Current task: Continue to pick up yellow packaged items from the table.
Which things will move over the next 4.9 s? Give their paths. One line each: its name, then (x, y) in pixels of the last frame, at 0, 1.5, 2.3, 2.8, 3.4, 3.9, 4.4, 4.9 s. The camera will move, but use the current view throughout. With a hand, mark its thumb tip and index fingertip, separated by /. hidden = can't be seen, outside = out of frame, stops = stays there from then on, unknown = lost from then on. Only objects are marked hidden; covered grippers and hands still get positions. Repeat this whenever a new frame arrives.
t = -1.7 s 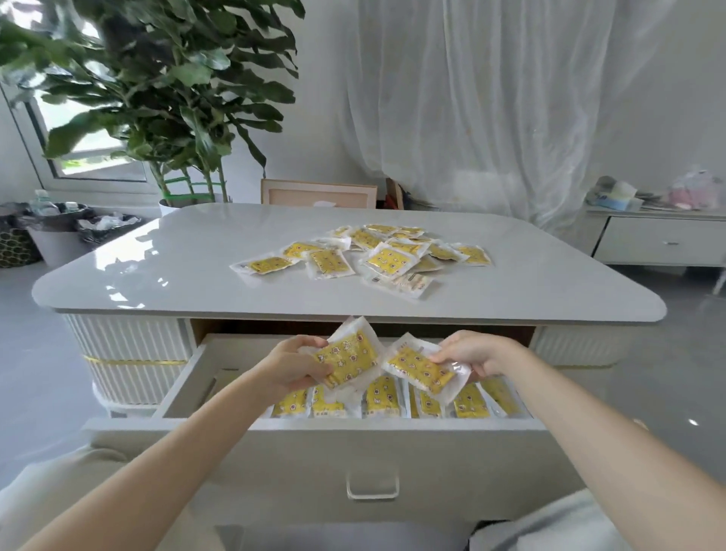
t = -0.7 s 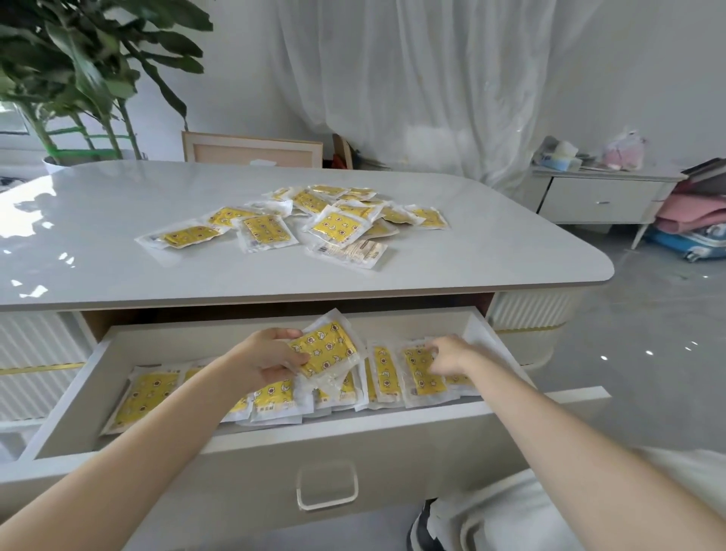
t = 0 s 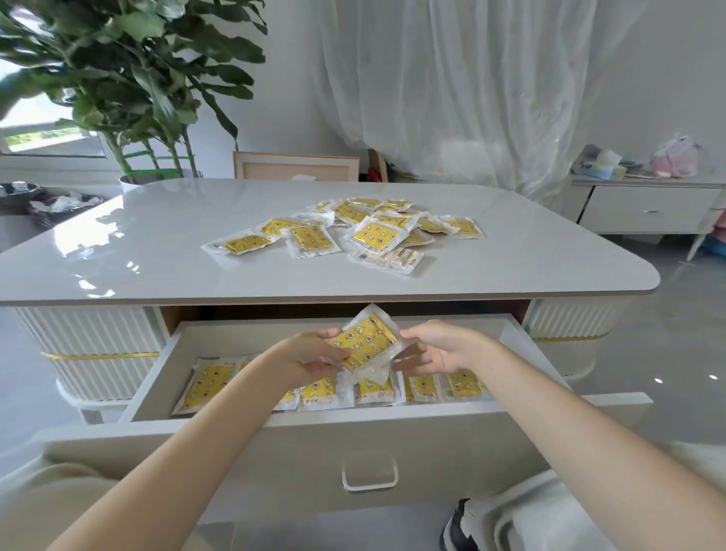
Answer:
yellow packet in clear wrapper: (365, 341) (353, 353) (268, 361) (258, 383) stops
yellow packet in clear wrapper: (380, 364) (431, 372) stops
left hand: (350, 358)/(346, 333) (338, 370)/(344, 360) (250, 373)/(242, 361) (237, 368)/(234, 348) (247, 326)/(263, 316) (299, 261)/(300, 237) (289, 244)/(279, 230) (262, 247)/(271, 254)
right hand: (400, 338)/(394, 346) (436, 340)/(434, 337) (296, 350)/(295, 339) (282, 363)/(282, 362) (306, 302)/(296, 296) (384, 254)/(377, 240) (353, 249)/(364, 228) (340, 239)/(333, 247)

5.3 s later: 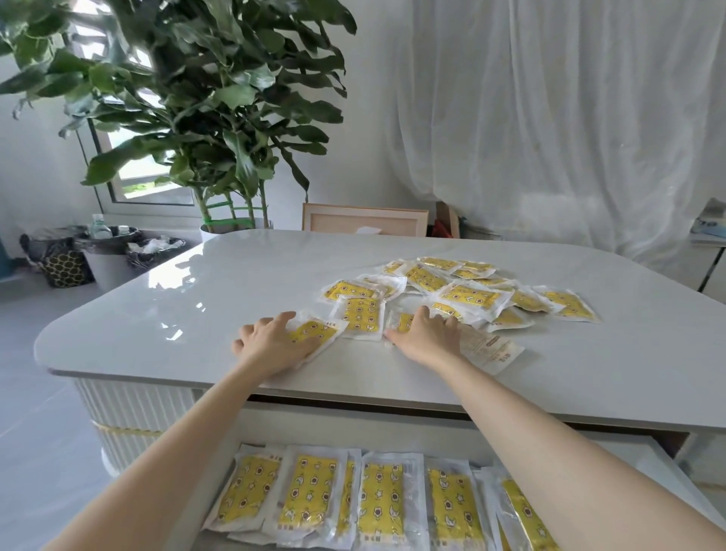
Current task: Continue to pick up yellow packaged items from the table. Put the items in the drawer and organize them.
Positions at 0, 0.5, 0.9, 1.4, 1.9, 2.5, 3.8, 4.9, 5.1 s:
yellow packet in clear wrapper: (310, 333) (300, 351) (291, 359) (269, 332) (272, 333) (287, 331) (314, 508) (345, 517) (345, 517)
yellow packet in clear wrapper: (408, 324) (404, 333) (408, 338) (362, 285) (340, 317) (358, 324) (460, 502) (453, 484) (456, 486)
yellow packet in clear wrapper: (361, 315) (361, 315) (361, 315) (361, 315) (338, 333) hidden (413, 510) (411, 473) (402, 478)
left hand: (318, 334)/(293, 310) (309, 355)/(283, 316) (297, 361)/(271, 316) (266, 336)/(244, 295) (269, 336)/(249, 294) (288, 335)/(262, 294) (298, 503)/(293, 473) (401, 463)/(395, 472) (393, 459)/(378, 453)
right hand: (388, 327)/(421, 315) (382, 342)/(424, 286) (399, 340)/(445, 300) (368, 274)/(388, 285) (356, 311)/(373, 302) (361, 320)/(378, 309) (461, 492)/(458, 482) (454, 474)/(450, 473) (460, 482)/(457, 471)

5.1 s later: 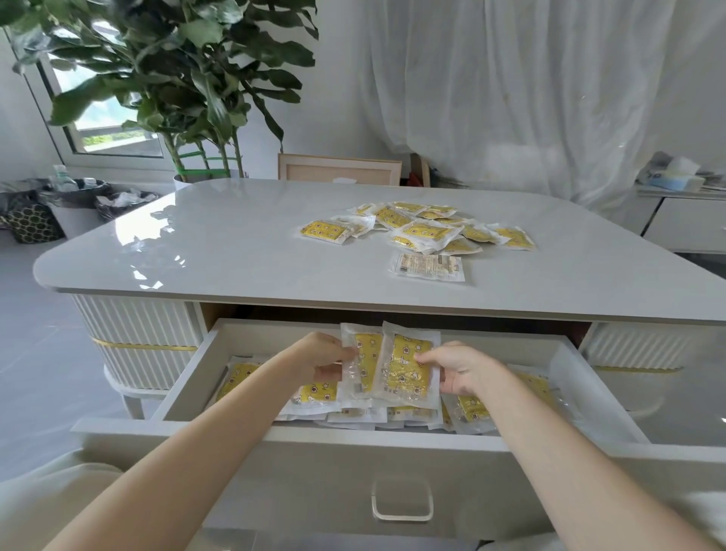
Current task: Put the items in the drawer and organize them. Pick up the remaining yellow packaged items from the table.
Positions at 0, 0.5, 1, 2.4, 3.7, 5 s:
yellow packet in clear wrapper: (407, 365) (385, 375) (365, 378) (432, 392) stops
yellow packet in clear wrapper: (365, 360) (290, 365) (255, 378) stops
yellow packet with white printed back: (429, 266) (429, 266) (429, 266) (429, 266) (429, 266) (368, 256)
yellow packet in clear wrapper: (425, 231) (425, 231) (425, 231) (425, 231) (425, 232) (427, 264)
yellow packet in clear wrapper: hidden hidden hidden hidden (411, 238) (415, 262)
left hand: (360, 352)/(348, 353) (276, 351)/(262, 338) (231, 349)/(230, 328) (354, 392)/(371, 374) (376, 247)/(377, 224) (372, 269)/(353, 246)
right hand: (412, 365)/(411, 361) (385, 370)/(388, 358) (363, 373)/(365, 363) (439, 422)/(420, 368) (447, 244)/(439, 226) (407, 244)/(429, 236)

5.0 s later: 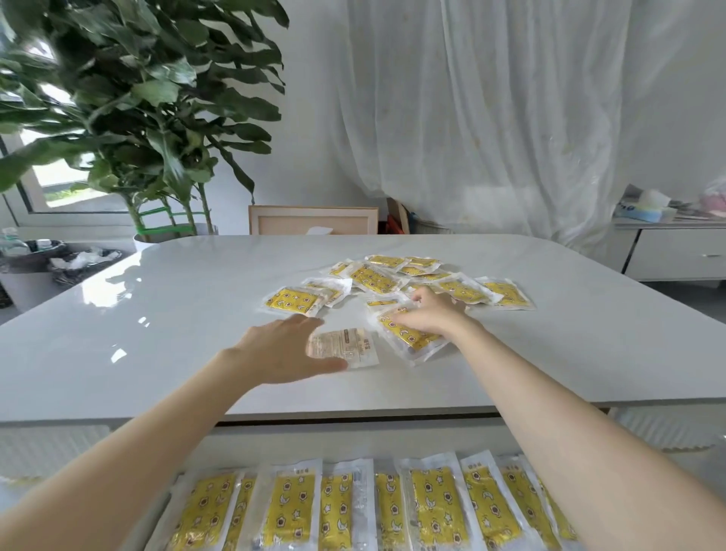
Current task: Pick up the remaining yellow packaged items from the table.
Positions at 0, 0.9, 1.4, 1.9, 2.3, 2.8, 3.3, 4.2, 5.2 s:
yellow packet with white printed back: (340, 348) (327, 376) (312, 394) (267, 432) (233, 516) (336, 485) (378, 509) (382, 508) (390, 518)
yellow packet in clear wrapper: (413, 329) (419, 320) (414, 335) (402, 369) (398, 480) (468, 463) (480, 464) (479, 469) (506, 463)
yellow packet in clear wrapper: (399, 335) (400, 330) (376, 342) (350, 394) (349, 531) (428, 490) (440, 485) (437, 487) (444, 475)
left hand: (346, 361)/(325, 326) (333, 390)/(339, 347) (295, 391)/(311, 372) (252, 417)/(259, 408) (224, 501)/(227, 473) (320, 498)/(312, 471) (352, 510)/(331, 463) (391, 547)/(386, 461) (424, 485)/(401, 453)
right hand: (388, 318)/(412, 302) (407, 341)/(440, 311) (386, 356)/(419, 335) (388, 399)/(393, 380) (389, 518)/(387, 500) (452, 496)/(465, 476) (469, 483)/(480, 468) (468, 482)/(483, 473) (516, 476)/(521, 461)

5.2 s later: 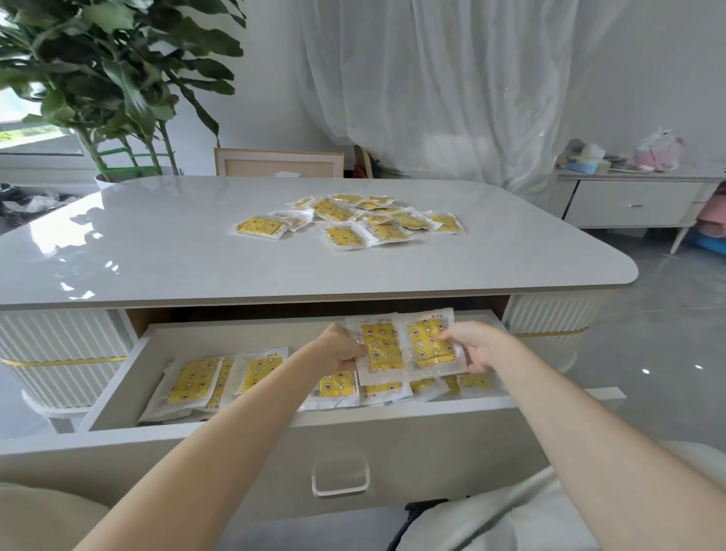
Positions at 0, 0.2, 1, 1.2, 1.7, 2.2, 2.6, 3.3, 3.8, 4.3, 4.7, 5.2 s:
yellow packet in clear wrapper: (430, 341) (459, 352) (457, 363) (465, 360) stops
yellow packet in clear wrapper: (381, 345) (386, 354) (411, 368) (416, 364) (424, 366) stops
left hand: (366, 352)/(352, 337) (369, 355)/(355, 339) (393, 367)/(384, 357) (399, 361)/(396, 356) (415, 361)/(387, 326) (424, 386)/(428, 355) (436, 394)/(439, 351) (431, 379)/(440, 354) (382, 297)/(392, 287) (320, 246)/(322, 221) (312, 212)/(308, 192) (326, 206)/(321, 194)
right hand: (432, 342)/(441, 338) (467, 351)/(474, 347) (466, 373)/(442, 366) (474, 382)/(458, 368) (473, 359)/(454, 352) (467, 367)/(456, 363) (503, 400)/(493, 396) (501, 381)/(485, 382) (451, 298)/(432, 293) (401, 241)/(396, 224) (360, 209)/(371, 197) (339, 194)/(344, 190)

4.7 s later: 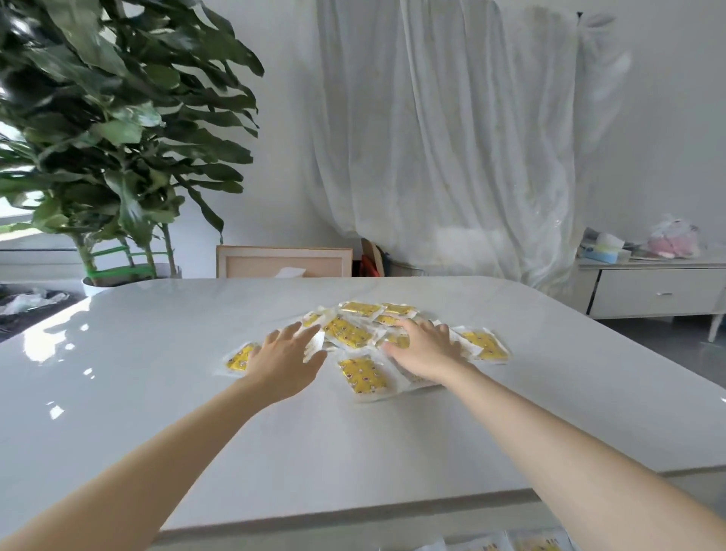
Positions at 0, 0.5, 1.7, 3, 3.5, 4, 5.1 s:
yellow packet in clear wrapper: (242, 358) (242, 358) (194, 437) (212, 440) stops
yellow packet in clear wrapper: (363, 374) (363, 374) (363, 374) (363, 374) (363, 374) (359, 438) (305, 459)
yellow packet in clear wrapper: (416, 362) (416, 362) (410, 404) (412, 397) (410, 396) (411, 413) (406, 432)
yellow packet in clear wrapper: (347, 332) (347, 332) (336, 379) (332, 384) stops
yellow packet with white wrapper: (301, 351) (302, 355) (240, 452) (261, 399) stops
left hand: (324, 349)/(319, 319) (339, 329)/(332, 309) (317, 378)/(312, 353) (383, 349)/(390, 338) (399, 389)/(405, 369) (388, 453)/(386, 410) (302, 526)/(317, 505)
right hand: (383, 341)/(394, 320) (353, 308)/(357, 300) (343, 355)/(343, 346) (428, 341)/(423, 332) (445, 368)/(436, 361) (421, 399)/(401, 386) (412, 438)/(415, 412)

